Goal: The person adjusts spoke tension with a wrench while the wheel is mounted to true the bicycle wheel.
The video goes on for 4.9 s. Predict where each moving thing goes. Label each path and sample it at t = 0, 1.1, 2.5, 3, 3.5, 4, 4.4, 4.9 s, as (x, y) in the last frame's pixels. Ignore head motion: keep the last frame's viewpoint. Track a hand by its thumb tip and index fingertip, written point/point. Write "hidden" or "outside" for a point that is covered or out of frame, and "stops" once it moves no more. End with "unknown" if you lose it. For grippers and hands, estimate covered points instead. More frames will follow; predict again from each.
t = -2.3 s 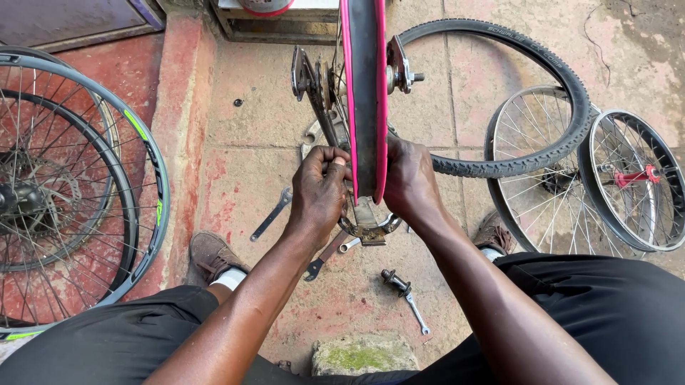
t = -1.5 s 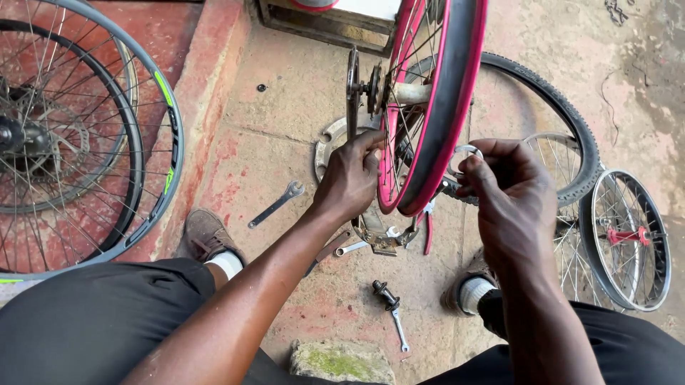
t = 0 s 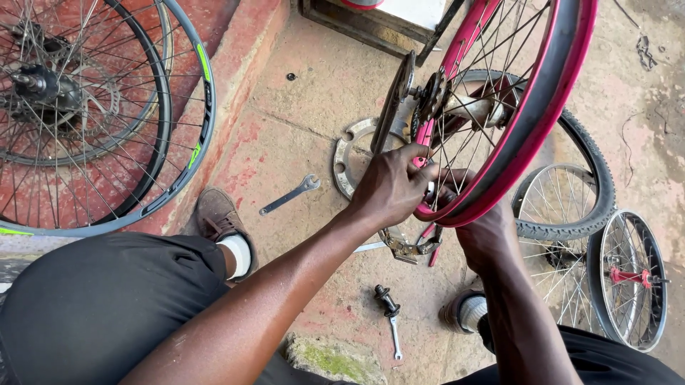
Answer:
pink bicycle wheel: (495, 105) (496, 108) (484, 113) (484, 115) (484, 116) (485, 118) (479, 116) (492, 111)
round silver spoke wrench: (430, 191) (429, 182) (418, 173) (421, 185) (432, 186) stops
left hand: (433, 165)/(426, 161) (419, 179)/(434, 164) (407, 165)/(421, 163) (410, 179)/(417, 171) (416, 172)/(425, 168) (422, 166)/(435, 164) stops
right hand: (425, 187)/(438, 180) (412, 193)/(425, 187) (432, 198)/(437, 193) (435, 187)/(441, 178) (436, 186)/(451, 183) (450, 208)/(456, 202) (449, 205)/(455, 201) (438, 188)/(446, 183)

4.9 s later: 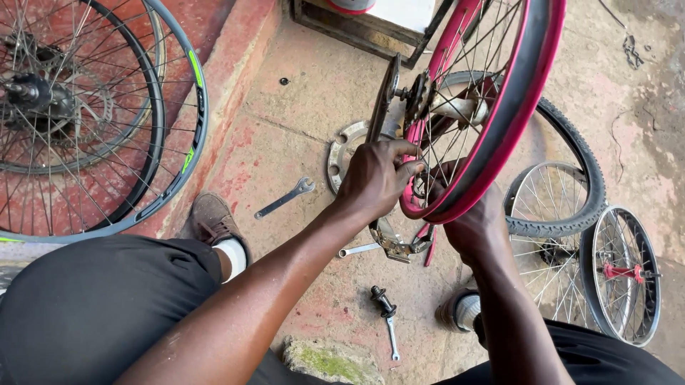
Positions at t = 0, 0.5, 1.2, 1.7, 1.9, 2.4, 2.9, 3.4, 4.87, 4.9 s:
left hand: (416, 165)/(416, 157) (396, 154)/(408, 146) (412, 163)/(413, 157) stops
right hand: (429, 183)/(436, 178) (441, 202)/(440, 190) (431, 181)/(436, 175) (426, 178)/(438, 165) (422, 173)/(432, 169) (439, 185)/(442, 165) (431, 175)/(428, 168) (428, 174)/(429, 169) (415, 181)/(429, 176) (416, 180)/(429, 176)

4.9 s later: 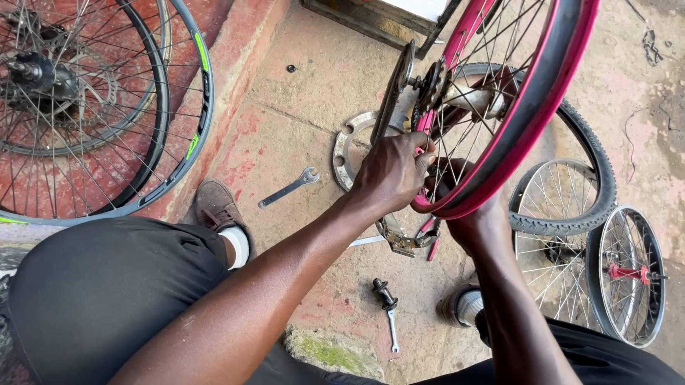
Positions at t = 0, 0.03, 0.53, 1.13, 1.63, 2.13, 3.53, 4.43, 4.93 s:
pink bicycle wheel: (497, 102) (496, 102) (501, 101) (486, 109) (487, 113) (488, 109) (491, 104) (477, 110) (474, 110)
round silver spoke wrench: hidden hidden (438, 171) (436, 176) hidden hidden (558, 185) hidden hidden
left hand: (428, 155)/(426, 156) (427, 155)/(425, 156) (433, 155)/(434, 159) (427, 163)/(430, 164) (433, 164)/(429, 166) (430, 162)/(432, 168) (422, 120)/(423, 139) (397, 159)/(398, 161) (390, 180)/(395, 177)
right hand: (427, 177)/(440, 173) (427, 177)/(441, 173) (443, 171)/(447, 168) (436, 176)/(440, 178) (430, 180)/(434, 185) (426, 186)/(436, 189) (588, 173)/(564, 160) (498, 185)/(491, 192) (470, 204)/(491, 190)

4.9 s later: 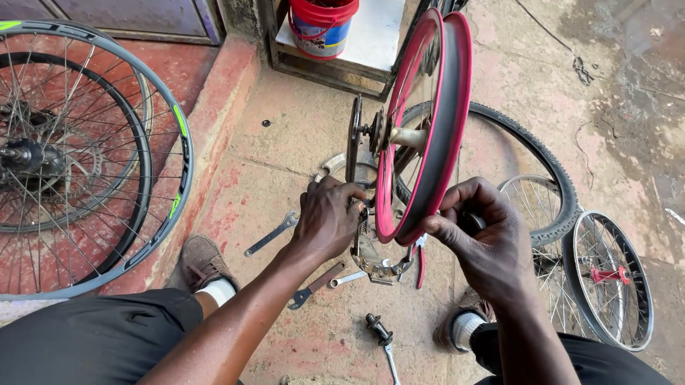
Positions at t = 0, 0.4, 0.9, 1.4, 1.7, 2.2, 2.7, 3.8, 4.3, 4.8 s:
left hand: (356, 205)/(361, 201) (383, 180)/(386, 180) (356, 138)/(376, 145) (377, 157)/(387, 142) (389, 165)/(414, 149) (374, 165)/(377, 177) (376, 168)/(385, 185) (377, 165)/(380, 162) (397, 175)/(404, 184) (376, 179)/(389, 180)
right hand: (415, 221)/(434, 205) (423, 224)/(434, 211) (451, 193)/(453, 196) (446, 195)/(448, 195) (446, 194)/(446, 194) (443, 195)/(444, 196) (440, 197)/(441, 197) (437, 198)/(438, 195) (430, 200)/(433, 195) (427, 200)/(433, 193)

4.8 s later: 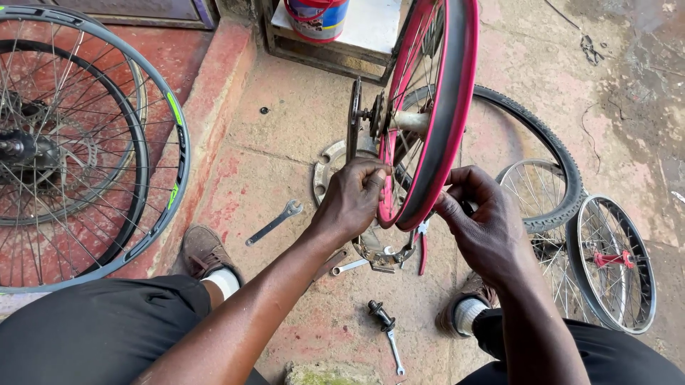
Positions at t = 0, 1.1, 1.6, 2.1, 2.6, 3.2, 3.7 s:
left hand: (378, 170)/(391, 171) (370, 138)/(394, 128) (371, 139)/(398, 106) (382, 159)/(388, 174) (375, 150)/(390, 164) (382, 163)/(387, 175) (395, 184)/(388, 180)
right hand: (431, 190)/(437, 183) (431, 190)/(436, 182) (427, 190)/(433, 183) (412, 198)/(423, 206) (439, 210)/(425, 209) (413, 202)/(410, 212) (406, 196)/(406, 198)

